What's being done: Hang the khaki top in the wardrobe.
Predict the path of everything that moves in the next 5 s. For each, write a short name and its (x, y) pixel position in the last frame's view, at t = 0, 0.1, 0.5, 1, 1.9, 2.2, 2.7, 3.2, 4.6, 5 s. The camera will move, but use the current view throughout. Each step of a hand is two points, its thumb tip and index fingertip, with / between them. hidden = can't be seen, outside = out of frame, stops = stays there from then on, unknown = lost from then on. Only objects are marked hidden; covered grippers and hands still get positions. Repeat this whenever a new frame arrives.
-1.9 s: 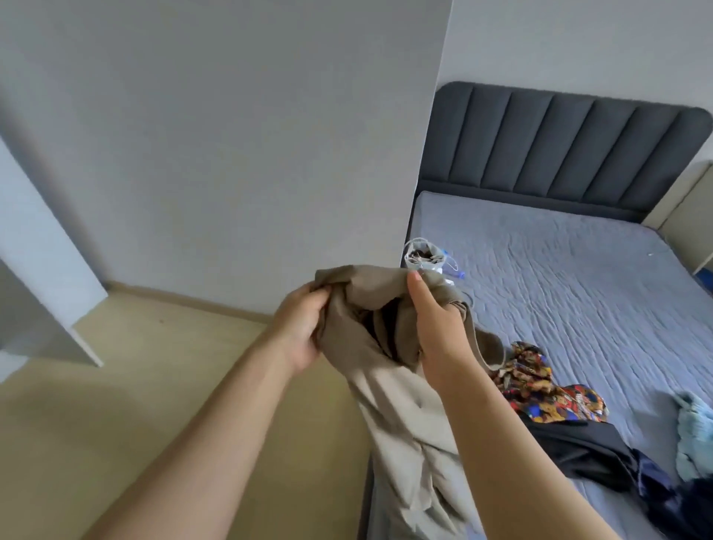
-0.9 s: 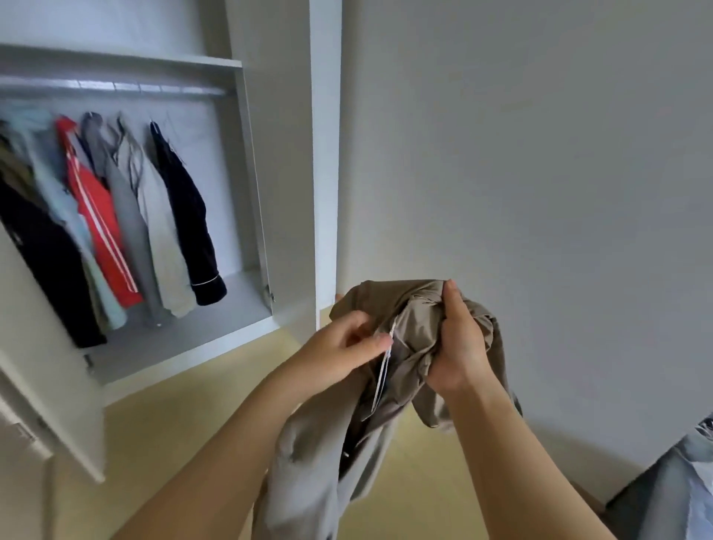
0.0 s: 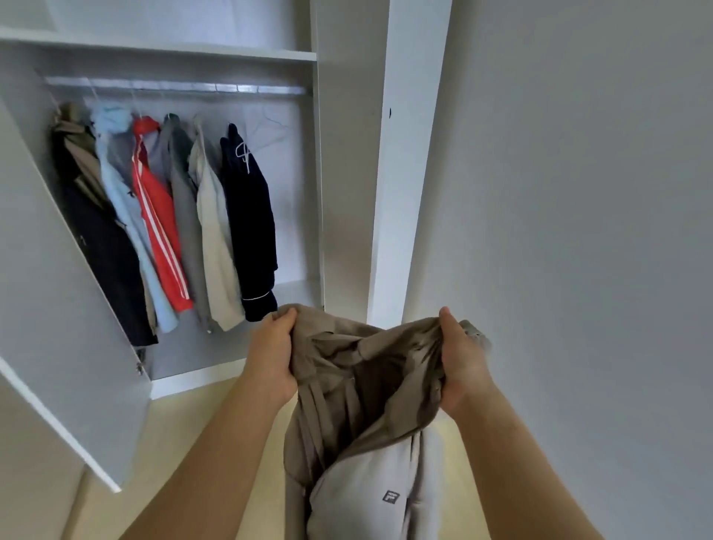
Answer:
khaki zip top: (362, 423) (346, 400) (273, 316) (227, 239) (235, 187) (229, 179) (220, 179) (232, 187) (249, 199) (263, 209)
white wire hanger: (246, 150) (246, 150) (246, 150) (246, 150) (246, 150) (246, 150) (246, 150) (246, 150) (251, 139) (261, 156)
left hand: (293, 307)/(305, 307) (276, 299)/(287, 298) (203, 252)/(206, 255) (184, 191)/(188, 187) (197, 150)/(201, 151) (196, 143)/(199, 144) (195, 142)/(201, 144) (202, 145)/(207, 150) (214, 155)/(219, 156) (248, 161)/(251, 171)
right hand: (436, 307)/(414, 329) (405, 296)/(390, 316) (310, 245)/(304, 260) (256, 204)/(253, 209) (252, 151)/(246, 145) (243, 154)/(242, 150) (230, 148)/(229, 144) (250, 140)/(247, 136) (262, 154)/(258, 148) (281, 174)/(276, 168)

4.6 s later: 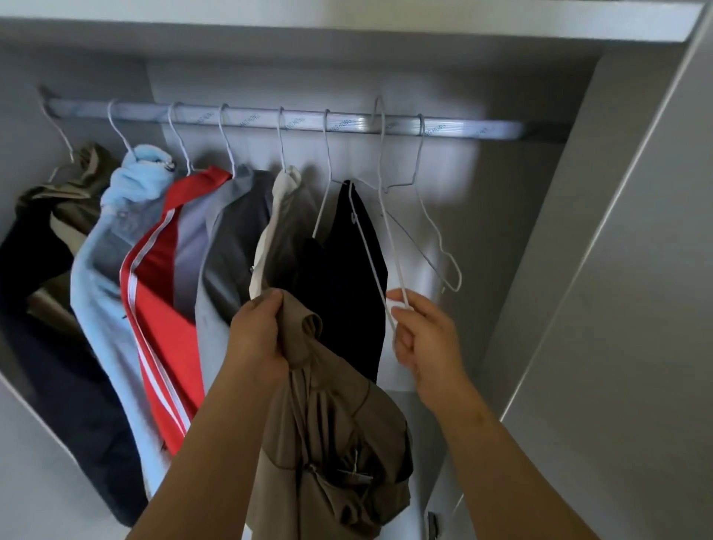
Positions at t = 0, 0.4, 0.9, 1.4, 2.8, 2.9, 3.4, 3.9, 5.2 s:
khaki zip top: (329, 429) (354, 480) outside outside outside outside outside outside outside
white wire hanger: (377, 239) (391, 290) (347, 385) outside outside outside outside outside (73, 448)
left hand: (276, 291)/(288, 292) (352, 320)/(354, 331) (303, 420)/(306, 448) outside/(174, 534) outside outside outside outside/(76, 480) outside
right hand: (392, 309)/(383, 299) (431, 391)/(422, 395) outside outside outside outside outside outside outside

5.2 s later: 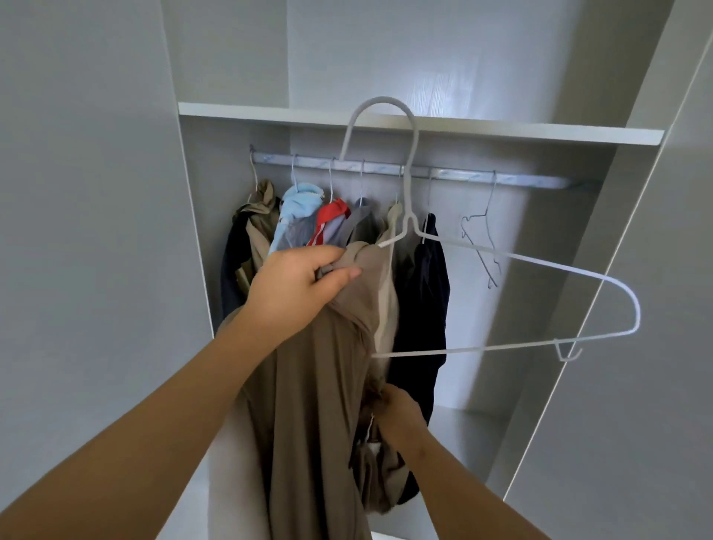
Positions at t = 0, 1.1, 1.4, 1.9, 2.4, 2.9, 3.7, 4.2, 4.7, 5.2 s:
khaki zip top: (306, 406) (286, 410) (280, 417) (274, 419) (298, 434) (320, 438) (337, 427) (356, 438) (349, 431) (333, 431)
white wire hanger: (407, 284) (288, 286) (277, 298) (278, 307) (285, 335) (353, 344) (362, 340) (377, 333) (368, 332) (374, 360)
left hand: (354, 267)/(324, 288) (236, 269)/(207, 279) (225, 278)/(191, 292) (215, 271)/(207, 274) (220, 289)/(222, 294) (300, 327)/(305, 312) (311, 296)/(321, 297) (322, 319)/(306, 323) (300, 287)/(307, 291) (291, 283)/(295, 268)
right hand: (373, 397)/(363, 402) (405, 349)/(410, 356) (425, 326)/(419, 342) (424, 342)/(432, 355) (444, 343)/(449, 350) (394, 318)/(391, 321) (409, 302)/(413, 326) (430, 301)/(430, 325) (409, 276)/(391, 288) (395, 315)/(418, 356)

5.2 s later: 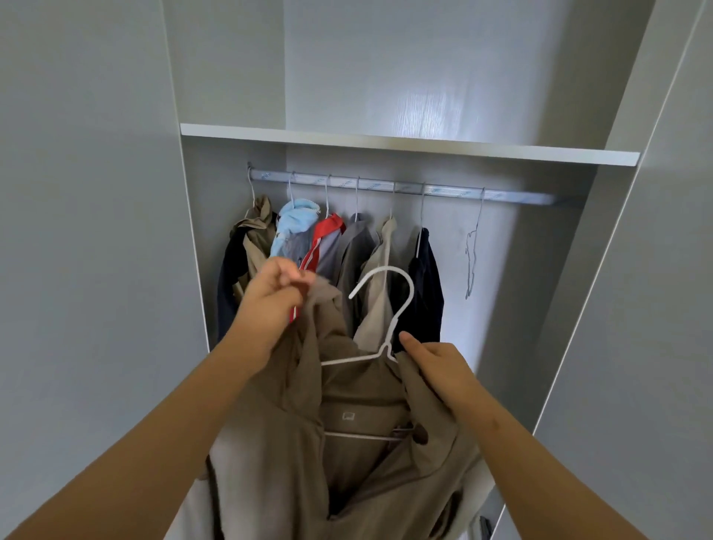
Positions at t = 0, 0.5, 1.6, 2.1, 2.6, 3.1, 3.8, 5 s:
khaki zip top: (340, 445) (360, 461) (361, 474) (412, 485) (520, 520) (559, 484) (449, 356) (470, 334)
white wire hanger: (379, 373) (380, 371) (391, 378) (456, 378) (550, 412) (563, 385) (445, 288) (490, 292)
dark garment with white piping: (421, 289) (421, 289) (421, 289) (421, 289) (421, 289) (421, 289) (416, 276) (430, 275)
left hand: (296, 298)/(301, 283) (359, 358)/(357, 366) (357, 328)/(346, 348) (405, 338)/(417, 329) (498, 358)/(496, 375) (468, 344)/(480, 348) (409, 277)/(420, 274) (451, 276)/(451, 275)
right hand: (397, 329)/(421, 368) (417, 323)/(422, 352) (425, 326)/(410, 350) (482, 350)/(494, 379) (586, 403)/(586, 432) (573, 403)/(572, 406) (451, 310)/(446, 312) (491, 309)/(490, 304)

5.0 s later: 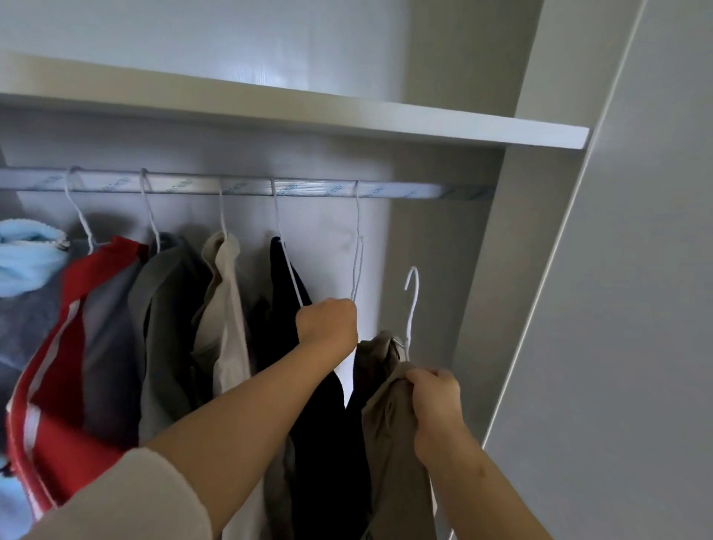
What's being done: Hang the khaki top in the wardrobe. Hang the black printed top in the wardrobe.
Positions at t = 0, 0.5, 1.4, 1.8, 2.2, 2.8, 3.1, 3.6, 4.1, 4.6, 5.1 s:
khaki zip top: (392, 445) (411, 473) (370, 360) (363, 353) (351, 359) (346, 378) (338, 395) (334, 395) (334, 395) (334, 395) hidden
white wire hanger: (405, 356) (412, 376) (342, 239) (333, 235) (324, 245) (319, 246) (319, 246) (319, 246) hidden hidden hidden
dark garment with white piping: (312, 412) (313, 419) (286, 384) (294, 378) (297, 386) (294, 400) (292, 420) (279, 399) (279, 399) (279, 399) hidden
left hand: (338, 323)/(340, 327) (351, 311)/(365, 301) (288, 286)/(290, 283) (295, 288)/(299, 285) (293, 290)/(297, 287) (269, 290)/(277, 295) (276, 318)/(276, 304) outside outside unknown
right hand: (408, 375)/(407, 371) (413, 394)/(412, 391) (349, 249)/(347, 243) (342, 243)/(336, 237) (328, 262)/(332, 247) (338, 299)/(339, 301) (316, 346)/(317, 343) outside unknown

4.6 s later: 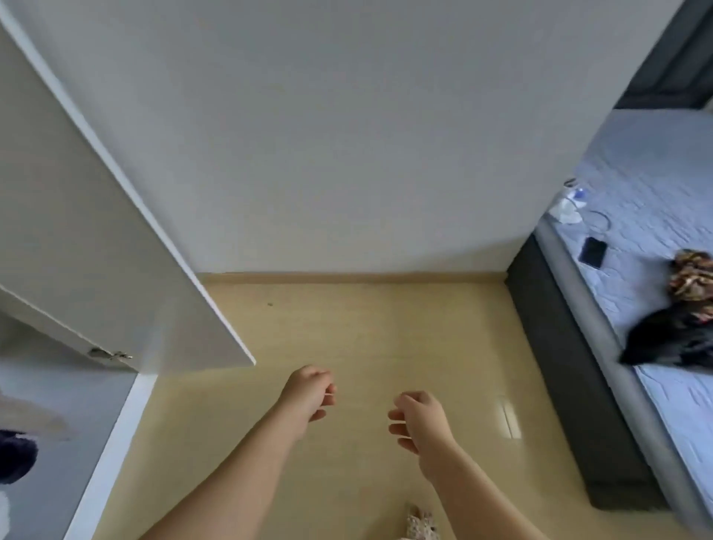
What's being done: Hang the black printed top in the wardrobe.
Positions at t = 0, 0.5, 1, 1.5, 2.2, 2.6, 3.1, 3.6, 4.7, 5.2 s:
black top with colorful print: (674, 317) (674, 317) (674, 317) (674, 317) (712, 343) outside outside outside (427, 257) (219, 264)
left hand: (330, 373)/(334, 375) (636, 385)/(649, 389) outside (686, 302)/(695, 306) (678, 349)/(685, 340) (711, 368)/outside (663, 356)/(658, 356) outside (471, 186)/(465, 178) outside/(13, 266)
right hand: (397, 403)/(393, 399) outside outside outside (709, 376)/(704, 374) outside outside outside (484, 162)/(484, 145) (214, 65)/(199, 38)

